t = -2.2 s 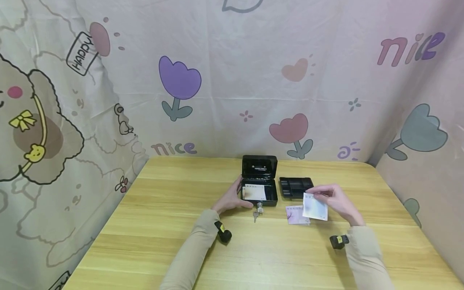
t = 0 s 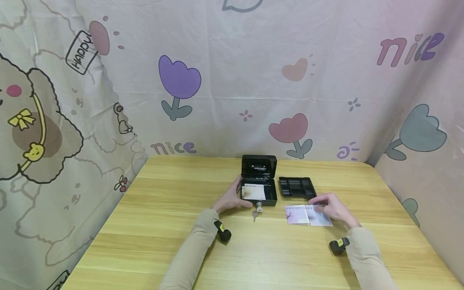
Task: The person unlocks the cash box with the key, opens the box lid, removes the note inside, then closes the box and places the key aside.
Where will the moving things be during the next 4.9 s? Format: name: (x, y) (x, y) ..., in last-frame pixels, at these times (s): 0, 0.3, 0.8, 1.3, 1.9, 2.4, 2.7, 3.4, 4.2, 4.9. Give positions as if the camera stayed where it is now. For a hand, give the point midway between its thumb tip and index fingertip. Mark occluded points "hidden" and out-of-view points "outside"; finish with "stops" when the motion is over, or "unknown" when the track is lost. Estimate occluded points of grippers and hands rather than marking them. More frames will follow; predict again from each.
right hand: (310, 210) (310, 210) (310, 210) (310, 208) (305, 198) (292, 196) (282, 195) (259, 190) (249, 188) (248, 189)

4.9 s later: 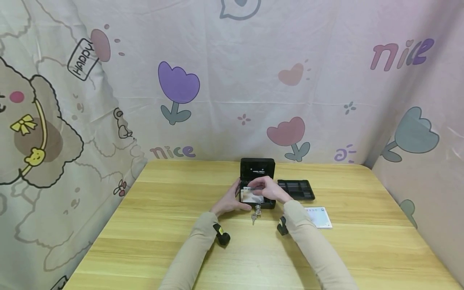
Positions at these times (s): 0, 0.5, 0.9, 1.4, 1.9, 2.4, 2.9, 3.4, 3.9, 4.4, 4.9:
orange folded banknote: (252, 196) (252, 196) (252, 196) (252, 196) (252, 196) (252, 196) (252, 196) (254, 196) (256, 196) (257, 195) (260, 191)
right hand: (246, 191) (247, 192) (247, 194) (247, 195) (247, 195) (247, 195) (247, 194) (247, 194) (246, 192) (247, 187) (252, 181)

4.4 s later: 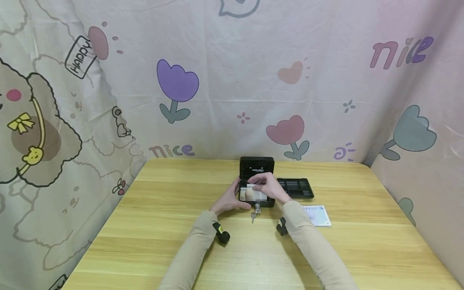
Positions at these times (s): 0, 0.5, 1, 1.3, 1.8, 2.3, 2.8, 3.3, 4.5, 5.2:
orange folded banknote: (256, 193) (260, 189) (279, 194) (300, 203) (327, 207) (340, 210) (341, 213) (339, 215) stops
right hand: (246, 186) (251, 180) (270, 185) (291, 194) (319, 197) (330, 201) (331, 205) (330, 211) (329, 211) (328, 207)

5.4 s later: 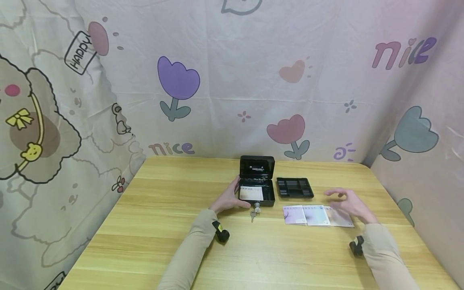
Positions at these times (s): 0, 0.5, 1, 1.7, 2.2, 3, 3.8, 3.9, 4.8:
right hand: (324, 202) (300, 194) (274, 193) (250, 189) (243, 189) (243, 192) (242, 192) (242, 192) (243, 189)

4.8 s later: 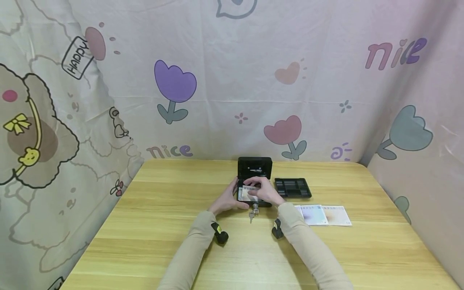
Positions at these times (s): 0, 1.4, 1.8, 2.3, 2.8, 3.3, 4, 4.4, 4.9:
orange folded banknote: (250, 194) (253, 193) (254, 191) (256, 189) (269, 192) (292, 197) (318, 201) (334, 202) (350, 205)
right hand: (242, 190) (243, 189) (244, 184) (248, 180) (260, 184) (282, 188) (309, 192) (325, 194) (340, 197)

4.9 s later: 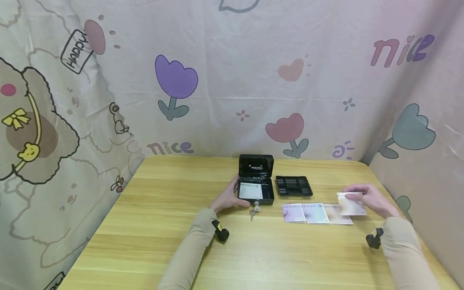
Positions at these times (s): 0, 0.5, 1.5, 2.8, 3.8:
orange folded banknote: (352, 205) (361, 209) (361, 212) stops
right hand: (342, 196) (352, 201) (352, 204) (347, 203) (313, 188)

